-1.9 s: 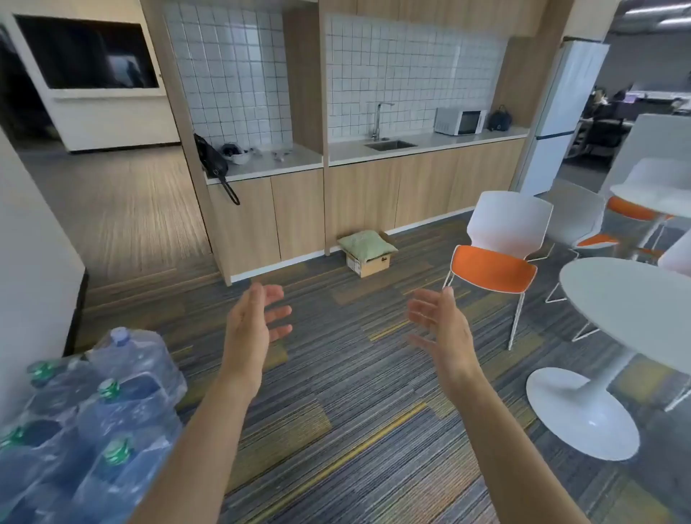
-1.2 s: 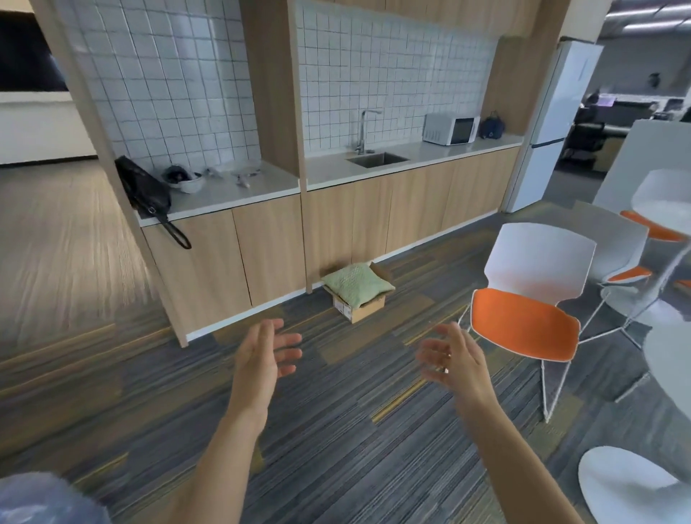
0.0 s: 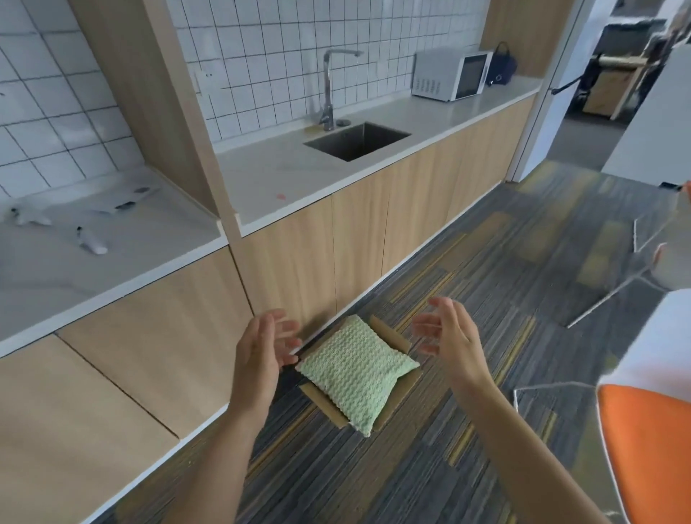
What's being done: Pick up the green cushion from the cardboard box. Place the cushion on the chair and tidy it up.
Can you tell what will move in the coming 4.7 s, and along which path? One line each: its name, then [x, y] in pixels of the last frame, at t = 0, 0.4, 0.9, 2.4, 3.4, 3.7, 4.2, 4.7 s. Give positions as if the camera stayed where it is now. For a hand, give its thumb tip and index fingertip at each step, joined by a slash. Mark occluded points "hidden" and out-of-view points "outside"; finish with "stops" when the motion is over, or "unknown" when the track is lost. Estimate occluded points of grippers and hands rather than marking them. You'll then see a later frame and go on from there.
green knitted cushion: [356, 371] [356, 371] [356, 371] [355, 375] [381, 287] [418, 217] [555, 138] [632, 106]
left hand: [270, 314]/[288, 315] [303, 292]/[313, 294] [317, 317]/[323, 317] [338, 351]/[335, 350] [349, 276]/[343, 265] [376, 208]/[364, 197] [492, 122]/[476, 72] [574, 92]/[555, 55]
right hand: [445, 300]/[425, 300] [403, 289]/[392, 289] [385, 313]/[377, 312] [378, 360]/[384, 373] [419, 273]/[429, 273] [469, 199]/[480, 202] [643, 110]/[664, 114] outside

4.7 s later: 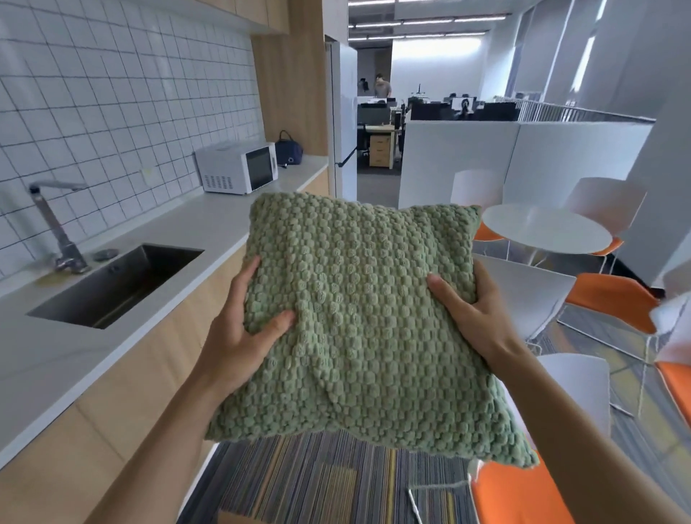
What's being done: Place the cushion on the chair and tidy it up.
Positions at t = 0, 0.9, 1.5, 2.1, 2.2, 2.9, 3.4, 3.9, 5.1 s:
green knitted cushion: [365, 322] [365, 200] [387, 169] [410, 161] [416, 160] [454, 160] [467, 177] [474, 199] [474, 206]
left hand: [293, 310]/[258, 252] [339, 199]/[328, 183] [369, 171]/[363, 160] [396, 153]/[394, 148] [402, 153]/[400, 147] [443, 153]/[438, 149] [458, 172]/[454, 165] [468, 199]/[463, 189] [470, 202]/[462, 197]
right hand: [431, 274]/[443, 252] [395, 190]/[405, 187] [407, 162]/[416, 160] [427, 153]/[437, 154] [433, 153]/[440, 152] [467, 152]/[476, 152] [484, 169]/[489, 170] [494, 193]/[497, 194] [487, 200]/[492, 198]

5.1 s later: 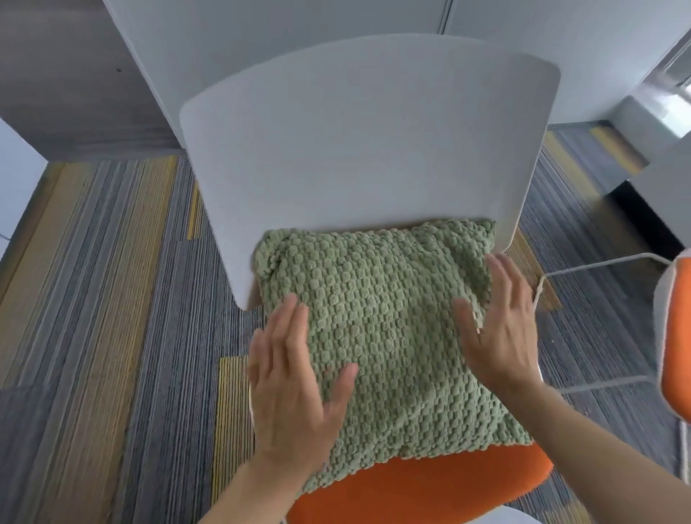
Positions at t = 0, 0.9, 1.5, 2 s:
left hand: [354, 361]/[301, 303] [348, 317]/[310, 272] [341, 343]/[310, 297] [333, 342]/[302, 293]
right hand: [458, 293]/[484, 256] [442, 315]/[460, 274] [434, 338]/[452, 292] [451, 334]/[476, 306]

